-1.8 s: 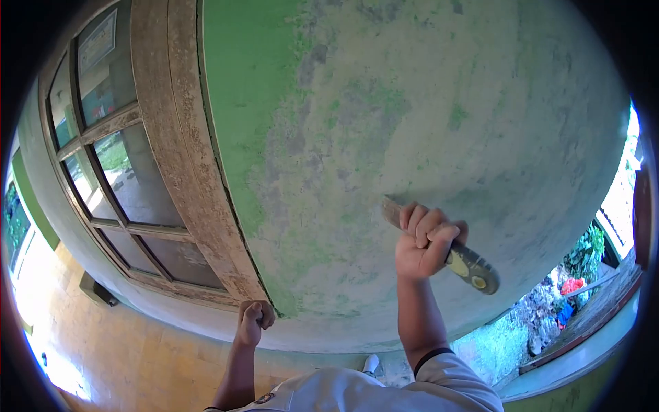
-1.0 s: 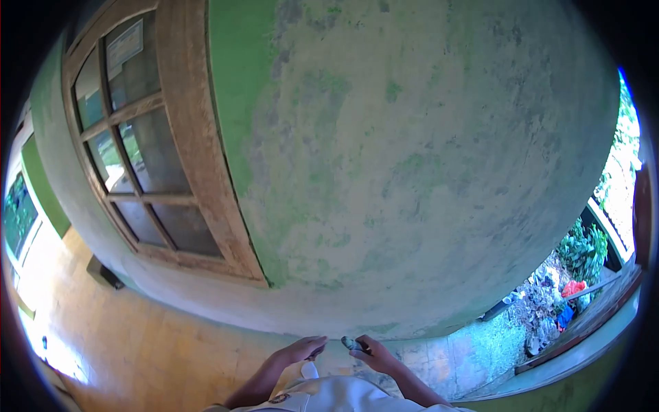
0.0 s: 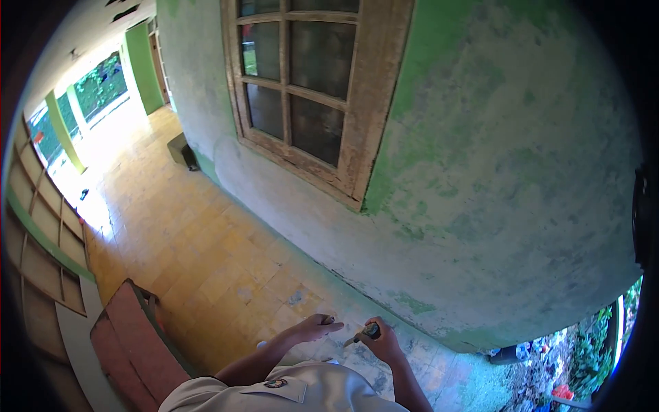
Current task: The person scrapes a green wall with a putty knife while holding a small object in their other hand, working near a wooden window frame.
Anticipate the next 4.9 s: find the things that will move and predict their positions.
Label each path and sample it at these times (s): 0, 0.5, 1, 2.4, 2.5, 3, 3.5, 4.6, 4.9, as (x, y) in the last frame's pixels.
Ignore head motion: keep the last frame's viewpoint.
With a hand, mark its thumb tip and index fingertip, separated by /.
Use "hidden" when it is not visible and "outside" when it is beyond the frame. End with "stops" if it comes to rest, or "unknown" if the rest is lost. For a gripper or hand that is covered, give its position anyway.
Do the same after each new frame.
putty knife with green-black handle: (364, 333) (260, 294) (208, 263) (189, 139) (190, 137) (209, 128) (213, 117) (209, 99) (210, 99)
small dark metal tube: hidden (224, 322) (181, 288) hidden hidden hidden hidden (192, 78) (192, 78)
left hand: (342, 323)/(324, 331) (234, 308)/(230, 310) (184, 280)/(191, 287) (150, 229)/(153, 234) (148, 208)/(150, 213) (172, 164)/(172, 169) (193, 109)/(189, 113) (194, 77)/(193, 83) (193, 77)/(192, 83)
right hand: (361, 337)/(369, 326) (270, 297)/(275, 290) (211, 261)/(208, 246) (189, 135)/(188, 141) (190, 132)/(190, 138) (210, 124)/(209, 128) (215, 112)/(214, 116) (214, 95)/(209, 100) (213, 96)/(208, 101)

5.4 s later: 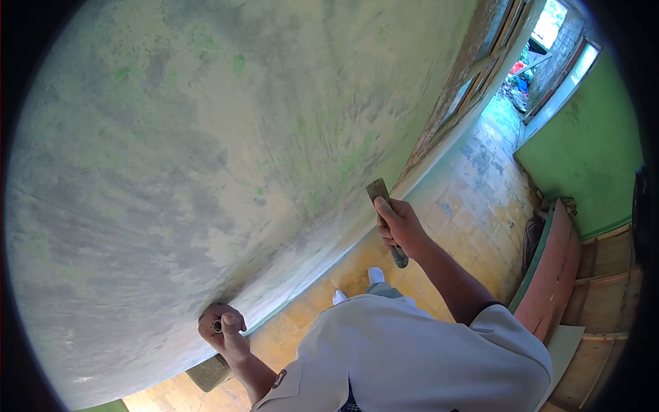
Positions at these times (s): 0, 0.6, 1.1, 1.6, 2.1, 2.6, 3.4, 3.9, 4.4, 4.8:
putty knife with green-black handle: (388, 221) (392, 237) (378, 220) (390, 226) (394, 248) (386, 245) (391, 248) (384, 226) (387, 229) (395, 222)
small dark metal tube: (217, 327) (217, 327) (217, 327) (216, 328) (217, 329) (218, 330) (217, 330) (216, 328) (233, 321) (258, 315)
left hand: (224, 313)/(233, 322) (224, 316)/(232, 323) (224, 317)/(234, 324) (224, 320)/(235, 326) (226, 318)/(235, 326) (226, 318)/(236, 327) (225, 319)/(234, 327) (222, 321)/(234, 327) (240, 312)/(248, 322) (270, 302)/(272, 315)
right hand: (381, 198)/(387, 222) (381, 210)/(388, 235) (366, 196)/(374, 223) (382, 200)/(389, 229) (384, 217)/(391, 242) (375, 218)/(383, 243) (380, 218)/(388, 245) (373, 191)/(382, 223) (375, 196)/(385, 228) (382, 189)/(389, 222)

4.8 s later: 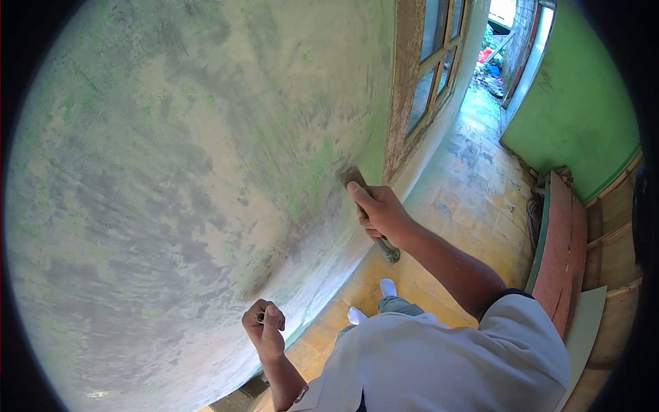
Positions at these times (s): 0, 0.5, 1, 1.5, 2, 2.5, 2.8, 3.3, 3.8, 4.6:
putty knife with green-black handle: (371, 213) (382, 228) (392, 262) (463, 276) (484, 257) (488, 244) (487, 243) (478, 195) (468, 142) (430, 120)
small dark metal tube: (262, 317) (279, 311) (340, 311) (433, 284) (455, 280) (458, 283) (456, 282) (413, 272) hidden hidden
left hand: (270, 302)/(276, 318) (291, 300)/(294, 314) (341, 289)/(350, 316) (440, 264)/(441, 273) (456, 260)/(457, 275) (456, 261)/(461, 274) (455, 262)/(461, 276) (404, 251)/(419, 267) (288, 266)/(309, 285) (270, 265)/(297, 282)
right hand: (352, 186)/(366, 215) (363, 206)/(377, 233) (369, 250)/(388, 272) (451, 277)/(450, 280) (502, 254)/(491, 249) (511, 238)/(502, 229) (502, 238)/(493, 233) (494, 171)/(474, 183) (541, 136)/(490, 132) (500, 115)/(483, 112)

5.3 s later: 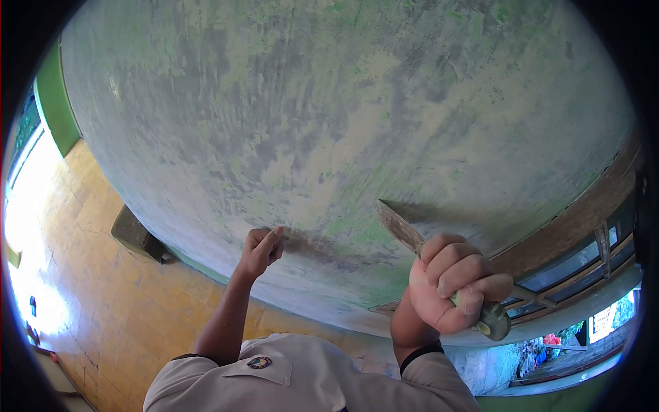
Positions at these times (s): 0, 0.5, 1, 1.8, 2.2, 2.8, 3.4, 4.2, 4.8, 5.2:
putty knife with green-black handle: (441, 266) (456, 295) (453, 286) (450, 266) (451, 294) (449, 292) (451, 286) (460, 272) (463, 280) (476, 295)
right hand: (471, 305)/(468, 305) (494, 359)/(485, 344) (490, 327)/(485, 320) (487, 291)/(477, 288) (486, 334)/(484, 332) (484, 335)/(483, 335) (488, 326)/(482, 320) (497, 308)/(491, 305) (504, 317)/(492, 314) (516, 350)/(510, 339)

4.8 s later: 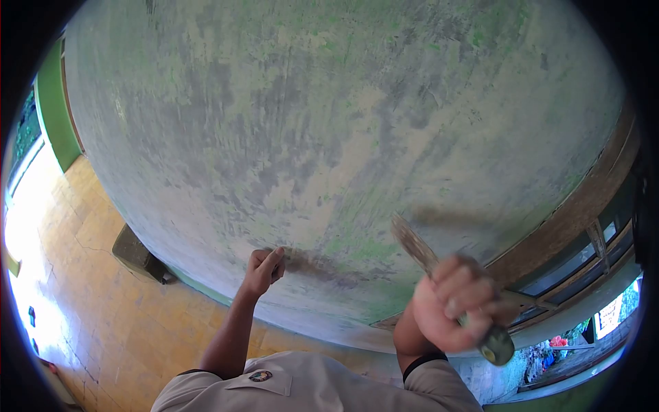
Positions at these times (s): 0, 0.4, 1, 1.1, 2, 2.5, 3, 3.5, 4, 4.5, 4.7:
putty knife with green-black handle: (449, 285) (464, 299) (461, 297) (455, 272) (479, 274) (476, 279) (496, 281) (501, 261) (507, 277) (511, 280) (505, 258)
right hand: (489, 316)/(478, 314) (505, 346)/(499, 337) (495, 343)/(490, 332) (494, 306)/(484, 300) (517, 294)/(505, 295) (507, 305)/(497, 300) (539, 333)/(530, 316) (543, 297)/(530, 292) (545, 309)/(525, 307) (552, 310)/(541, 315) (539, 273)/(534, 281)

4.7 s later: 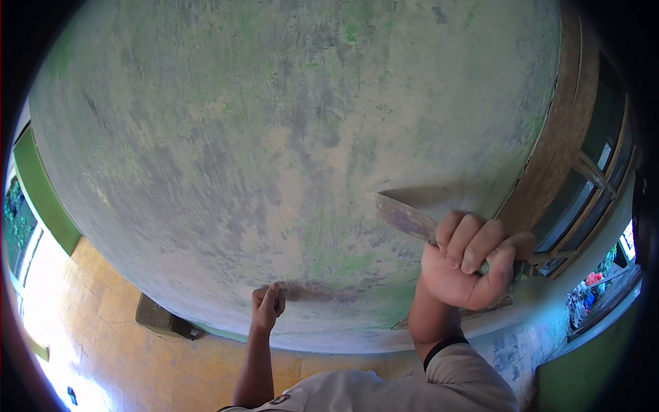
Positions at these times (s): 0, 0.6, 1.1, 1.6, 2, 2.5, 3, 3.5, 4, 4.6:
putty knife with green-black handle: (458, 245) (455, 248) (456, 258) (474, 276) (442, 251) (457, 278) (448, 277) (426, 264) (415, 251) (435, 269)
right hand: (504, 250)/(502, 259) (498, 251)/(494, 262) (494, 275)/(493, 278) (519, 296)/(512, 299) (485, 274)/(484, 278) (511, 326)/(503, 312) (499, 305)/(489, 306) (457, 274)/(461, 277) (451, 243)/(452, 258) (469, 273)/(471, 279)

